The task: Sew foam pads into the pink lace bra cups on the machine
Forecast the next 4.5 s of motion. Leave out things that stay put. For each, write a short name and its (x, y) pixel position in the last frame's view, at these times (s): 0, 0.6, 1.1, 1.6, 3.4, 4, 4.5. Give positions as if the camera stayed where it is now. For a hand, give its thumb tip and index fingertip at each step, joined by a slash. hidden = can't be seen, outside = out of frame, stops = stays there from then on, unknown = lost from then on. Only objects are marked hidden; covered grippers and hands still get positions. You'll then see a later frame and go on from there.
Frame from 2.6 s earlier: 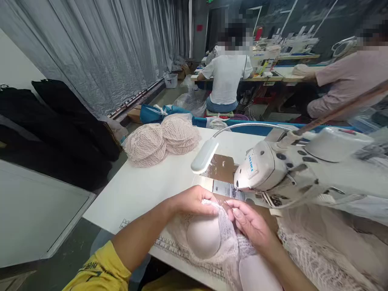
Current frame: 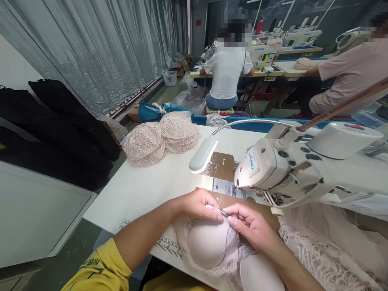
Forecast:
pink lace bra with foam pads: (229, 254) (231, 258) (226, 260) (170, 208) hidden hidden hidden
dark metal thread snips: (224, 213) (224, 210) (209, 204) (192, 196) outside outside (340, 249)
left hand: (226, 222)/(210, 219) (226, 224)/(218, 222) (211, 242)/(215, 234) (146, 190)/(150, 191) (268, 274)/(275, 264) outside outside

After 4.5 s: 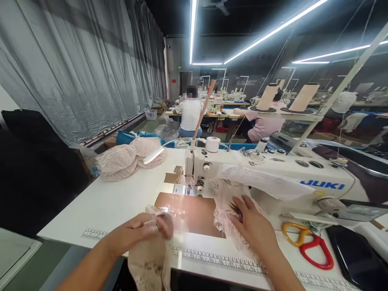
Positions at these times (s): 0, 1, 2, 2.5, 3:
dark metal thread snips: (236, 209) (197, 224) (214, 225) (222, 232) (222, 232)
pink lace bra cup with foam pad: (150, 255) (134, 240) (158, 221) (169, 213) (154, 248)
left hand: (156, 229)/(167, 237) (147, 226)/(162, 211) unknown
right hand: (234, 211)/(235, 200) (189, 233)/(187, 221) (202, 225)/(201, 219) (165, 220)/(162, 218) (170, 222)/(168, 219)

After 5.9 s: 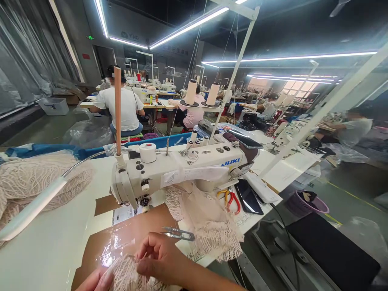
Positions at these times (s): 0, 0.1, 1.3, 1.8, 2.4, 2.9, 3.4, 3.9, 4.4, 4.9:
pink lace bra cup with foam pad: (126, 275) (124, 272) hidden (118, 289) outside outside outside (104, 281) (111, 276) outside
right hand: (133, 276)/(138, 260) (130, 289)/(135, 257) unknown

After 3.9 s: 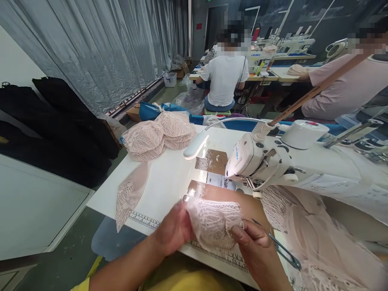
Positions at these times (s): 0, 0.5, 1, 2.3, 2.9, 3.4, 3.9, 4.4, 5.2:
pink lace bra cup with foam pad: (215, 224) (217, 224) (200, 246) (205, 255) (184, 195) (204, 190) (207, 193) (207, 186) (203, 186)
left hand: (189, 203)/(204, 205) (200, 255)/(198, 262) (203, 241)/(210, 221) (214, 249)/(213, 239) (184, 178)/(179, 182) (224, 206)/(221, 207) (223, 195)/(225, 193) (223, 190)/(227, 186) (216, 187)/(217, 176)
right hand: (229, 225)/(226, 233) (237, 216)/(239, 218) (208, 232)/(209, 241) (217, 233)/(221, 244) (243, 213)/(240, 214) (235, 201)/(222, 199) (239, 203)/(224, 192) (237, 201)/(224, 189) unknown

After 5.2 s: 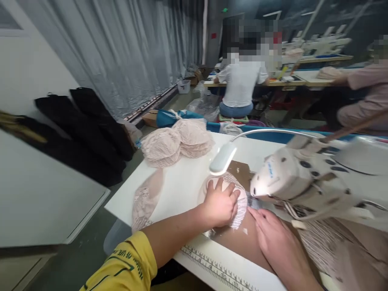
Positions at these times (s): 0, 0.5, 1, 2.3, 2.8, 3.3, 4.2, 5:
pink lace bra cup with foam pad: (224, 202) (153, 202) stops
pink lace bra cup with foam pad: (147, 199) (146, 202) (190, 242) (232, 284) outside outside (237, 269) outside
left hand: (238, 205)/(239, 191) (145, 182)/(147, 182) (173, 246)/(178, 243) (205, 261)/(218, 255) outside/(234, 247) outside/(228, 282) outside/(242, 284) outside/(231, 282)

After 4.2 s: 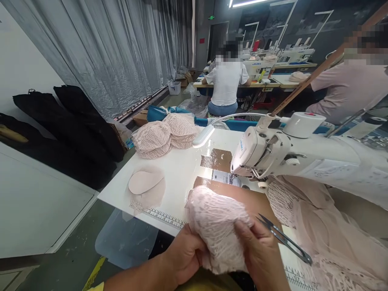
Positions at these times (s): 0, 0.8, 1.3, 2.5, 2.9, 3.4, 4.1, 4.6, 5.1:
pink lace bra cup with foam pad: (218, 227) (216, 244) (218, 243) (210, 184) (211, 186) (211, 183) (212, 178) (214, 208) (214, 208)
left hand: (216, 252)/(221, 235) (219, 242)/(212, 234) (222, 224)/(215, 227) (226, 196)/(226, 199) (232, 193)/(229, 196) (227, 186)/(231, 184) (223, 183)/(228, 175) (217, 185)/(226, 186) (222, 187)/(215, 182)
right hand: (237, 221)/(234, 217) (222, 222)/(225, 234) (224, 216)/(223, 216) (246, 197)/(233, 194) (243, 199)/(230, 192) (244, 198)/(230, 187) (245, 197)/(230, 189) (245, 199)/(230, 194) (245, 201)/(230, 197)

